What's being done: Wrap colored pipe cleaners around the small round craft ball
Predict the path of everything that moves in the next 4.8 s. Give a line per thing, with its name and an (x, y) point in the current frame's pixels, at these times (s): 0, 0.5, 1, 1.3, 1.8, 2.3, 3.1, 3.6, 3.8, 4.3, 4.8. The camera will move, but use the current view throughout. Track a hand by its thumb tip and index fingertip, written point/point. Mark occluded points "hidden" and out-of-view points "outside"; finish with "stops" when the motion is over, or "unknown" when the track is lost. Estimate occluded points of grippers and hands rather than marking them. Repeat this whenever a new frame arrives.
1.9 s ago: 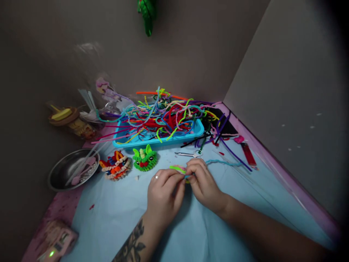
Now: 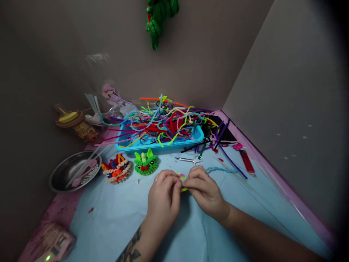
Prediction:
multicolored pipe cleaner ball with blue tail: (183, 182) (182, 182) (182, 182) (182, 182) (182, 178) (183, 178) (184, 184) (182, 190) (181, 190) (184, 194) (187, 187)
left hand: (178, 182)/(181, 188) (178, 184)/(182, 187) (178, 185)/(183, 187) (178, 185)/(183, 188) (178, 185)/(185, 180) (180, 186)/(186, 183) (178, 187)/(184, 177) (170, 187)/(180, 181) (171, 184)/(181, 184) (180, 186)/(184, 184) (185, 189)/(187, 186)
right hand: (189, 184)/(182, 187) (184, 183)/(186, 186) (184, 187)/(187, 189) (186, 186)/(187, 189) (188, 182)/(189, 185) (188, 182)/(188, 185) (190, 177)/(192, 182) (187, 181)/(183, 182) (186, 180)/(185, 185) (184, 180)/(189, 188) (186, 180)/(190, 188)

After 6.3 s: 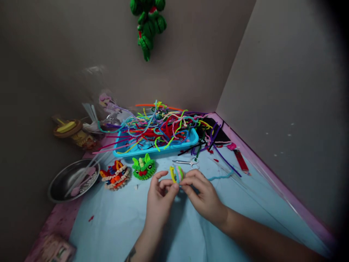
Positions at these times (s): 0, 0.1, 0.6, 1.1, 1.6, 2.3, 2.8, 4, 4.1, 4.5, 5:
multicolored pipe cleaner ball with blue tail: (177, 176) (177, 180) (175, 173) (176, 172) (177, 175) (179, 174) (179, 176) (172, 173) (166, 170) (142, 164) (149, 165)
left hand: (178, 183)/(166, 174) (179, 183)/(168, 174) (175, 181)/(165, 168) (173, 185)/(165, 173) (175, 184)/(165, 178) (175, 186)/(167, 183) (178, 185)/(165, 187) (172, 179)/(171, 174) (166, 176)/(164, 172) (139, 171)/(138, 169) (146, 172)/(142, 170)
right hand: (184, 184)/(181, 187) (185, 184)/(182, 187) (184, 186)/(180, 186) (177, 191)/(182, 195) (180, 190)/(182, 199) (179, 194)/(181, 196) (184, 191)/(185, 201) (183, 183)/(181, 181) (184, 183)/(180, 179) (185, 182)/(178, 177) (182, 197)/(183, 198)

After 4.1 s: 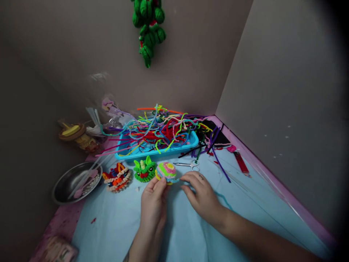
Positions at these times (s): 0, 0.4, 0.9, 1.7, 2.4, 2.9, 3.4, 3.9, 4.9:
multicolored pipe cleaner ball with blue tail: (166, 172) (143, 166) (150, 167) (161, 172) (172, 175) (174, 177) (172, 175) stops
left hand: (167, 178)/(165, 174) (141, 172)/(139, 171) (147, 174)/(144, 172) (159, 177)/(159, 174) (169, 181)/(168, 177) (170, 183)/(169, 179) stops
right hand: (185, 184)/(180, 181) (186, 184)/(179, 179) (183, 199)/(184, 200) (187, 182)/(187, 182) (188, 181)/(189, 179) (187, 183)/(188, 182) (188, 180)/(191, 179) (188, 181)/(189, 179) (188, 182)/(191, 182)

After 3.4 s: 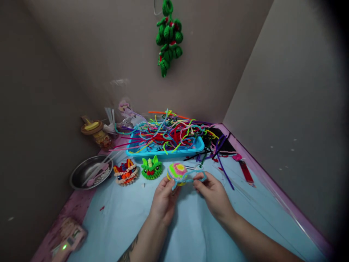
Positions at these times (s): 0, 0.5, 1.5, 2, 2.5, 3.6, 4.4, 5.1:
right hand: (193, 180)/(195, 180) (192, 181)/(193, 179) (192, 182)/(195, 183) (190, 183)/(192, 179) (190, 184)/(192, 186) (190, 188)/(191, 189) (190, 186)/(190, 187) (191, 186)/(191, 185)

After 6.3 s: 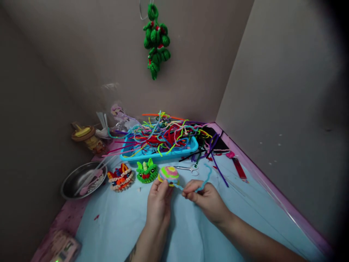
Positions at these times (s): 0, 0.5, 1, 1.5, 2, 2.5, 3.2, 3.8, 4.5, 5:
multicolored pipe cleaner ball with blue tail: (168, 176) (176, 176) (175, 176) (173, 175) (171, 175) (176, 176) (175, 177) (181, 185) (177, 185) (178, 186)
left hand: (169, 181)/(167, 179) (176, 186)/(173, 181) (176, 186)/(174, 181) (175, 184)/(170, 179) (171, 183)/(168, 179) (177, 186)/(175, 182) (176, 185)/(174, 179) (169, 181)/(172, 173) (174, 184)/(175, 174) (174, 183)/(175, 174)
right hand: (186, 194)/(184, 195) (184, 185)/(185, 186) (183, 184)/(185, 187) (182, 189)/(185, 185) (188, 181)/(188, 180) (185, 182)/(187, 185) (186, 181)/(188, 179) (188, 183)/(186, 172) (185, 189)/(185, 174) (189, 182)/(187, 177)

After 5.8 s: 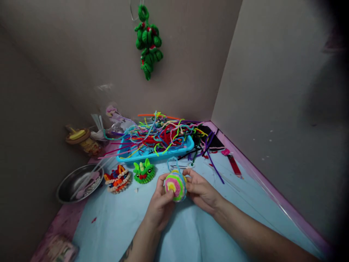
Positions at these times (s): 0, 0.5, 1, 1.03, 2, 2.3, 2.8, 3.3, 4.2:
left hand: (174, 190)/(171, 176) (170, 187)/(168, 181) (172, 186)/(168, 190) (172, 187)/(168, 190) (175, 187)/(170, 187) (173, 186)/(168, 185) (176, 186)/(166, 173) (181, 192)/(169, 170) (173, 192)/(170, 172)
right hand: (185, 186)/(185, 176) (183, 193)/(185, 186) (183, 195)/(183, 187) (183, 194)/(183, 186) (181, 189)/(185, 177) (184, 184)/(186, 175) (188, 178)/(191, 170) (175, 200)/(178, 192) (192, 172)/(190, 170)

